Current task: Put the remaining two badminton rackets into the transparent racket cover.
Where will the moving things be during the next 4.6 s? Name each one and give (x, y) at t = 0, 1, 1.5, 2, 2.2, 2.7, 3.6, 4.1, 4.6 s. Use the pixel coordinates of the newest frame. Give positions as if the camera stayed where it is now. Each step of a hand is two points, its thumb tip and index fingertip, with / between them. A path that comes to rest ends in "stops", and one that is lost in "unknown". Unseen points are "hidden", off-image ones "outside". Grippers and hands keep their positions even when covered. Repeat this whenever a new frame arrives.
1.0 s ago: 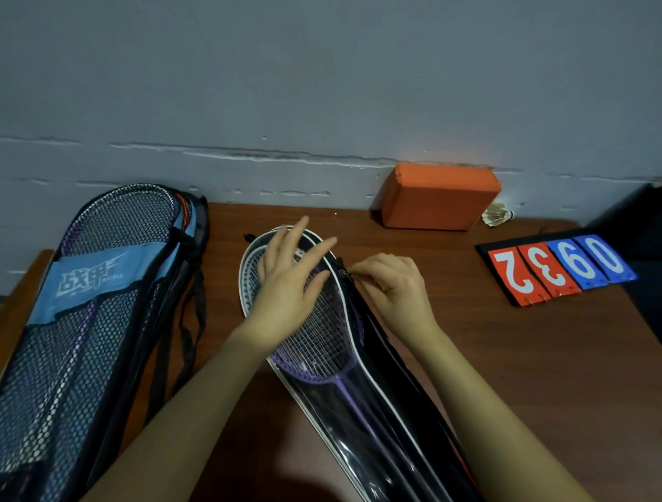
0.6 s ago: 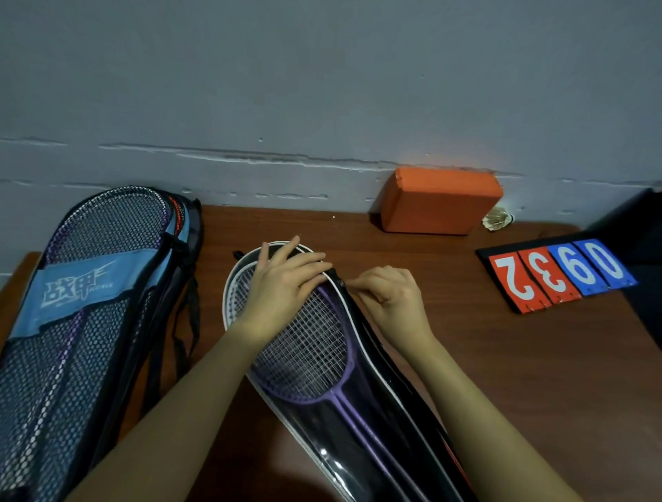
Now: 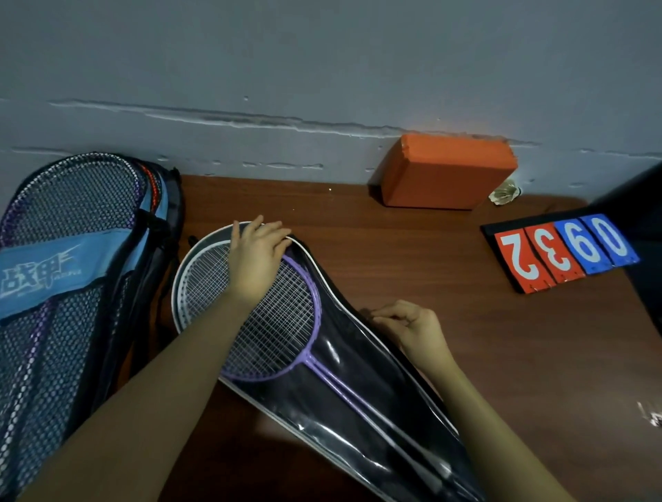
transparent racket cover with two rackets: (336, 385) (336, 373) (338, 373) (344, 375) (352, 377) (364, 379) (397, 402) (374, 392) (338, 393)
left hand: (286, 237)/(286, 225) (331, 296)/(333, 289) (396, 346)/(394, 345) (403, 355)/(403, 342) (453, 421)/(457, 408) (453, 386)/(451, 384) (509, 460)/(503, 432) (452, 453)/(380, 422) (355, 464)/(325, 419)
right hand: (377, 322)/(370, 318) (429, 368)/(422, 363) (427, 374)/(421, 371) (489, 420)/(484, 417) (488, 416)/(482, 414) (551, 461)/(549, 467) (566, 477)/(557, 471) (481, 438)/(472, 402) (425, 484)/(422, 447)

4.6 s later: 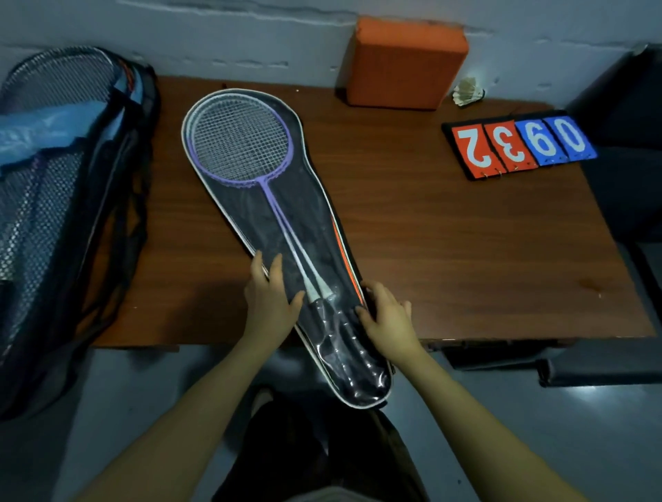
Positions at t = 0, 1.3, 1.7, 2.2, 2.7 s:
transparent racket cover with two rackets: (287, 233) (124, 249) outside outside outside
left hand: (302, 292)/(276, 256) (126, 297)/(117, 260) outside outside outside
right hand: (359, 307)/(360, 281) (194, 301)/(202, 259) outside outside outside/(4, 215)

